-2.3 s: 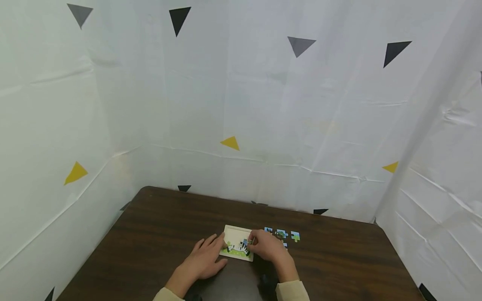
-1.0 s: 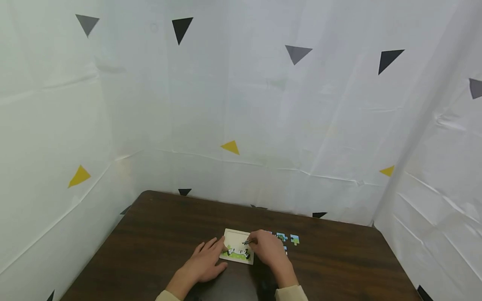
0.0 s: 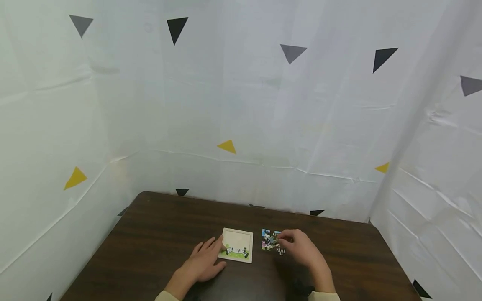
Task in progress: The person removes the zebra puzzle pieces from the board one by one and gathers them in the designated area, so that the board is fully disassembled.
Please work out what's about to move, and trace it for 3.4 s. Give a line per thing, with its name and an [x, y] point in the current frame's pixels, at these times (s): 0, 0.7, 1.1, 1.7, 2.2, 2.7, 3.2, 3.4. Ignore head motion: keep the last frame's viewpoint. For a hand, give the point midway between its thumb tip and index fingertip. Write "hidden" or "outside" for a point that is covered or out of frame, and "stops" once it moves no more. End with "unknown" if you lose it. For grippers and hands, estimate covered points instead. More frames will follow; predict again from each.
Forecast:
blue and green side puzzle piece: [273, 240] [294, 242] [295, 252] stops
right hand: [277, 237] [298, 236] [299, 245] [296, 246] [296, 246] [297, 240] [272, 237] [251, 243]

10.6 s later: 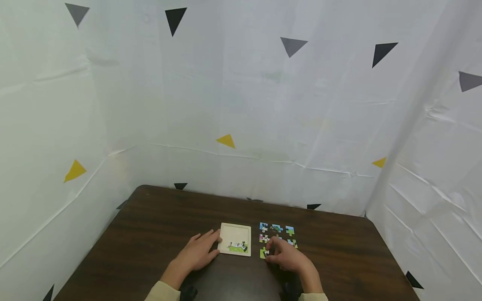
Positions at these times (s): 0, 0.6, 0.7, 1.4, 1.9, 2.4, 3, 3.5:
grass and zebra legs edge puzzle piece: [236, 247] [236, 247] [236, 247] [233, 248] [232, 248] [233, 246] [235, 248] [246, 248]
right hand: [267, 250] [246, 243] [241, 242] [237, 244] [236, 243] [239, 240] [240, 241] [256, 243]

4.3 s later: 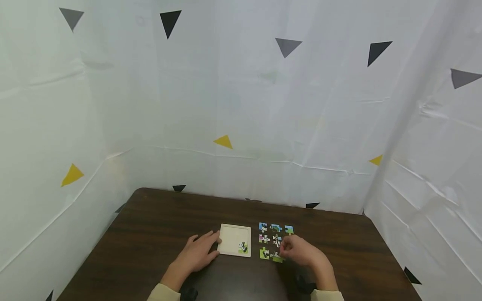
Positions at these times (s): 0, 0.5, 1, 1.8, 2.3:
right hand: [281, 249] [281, 245] [281, 250] [265, 241] [245, 242]

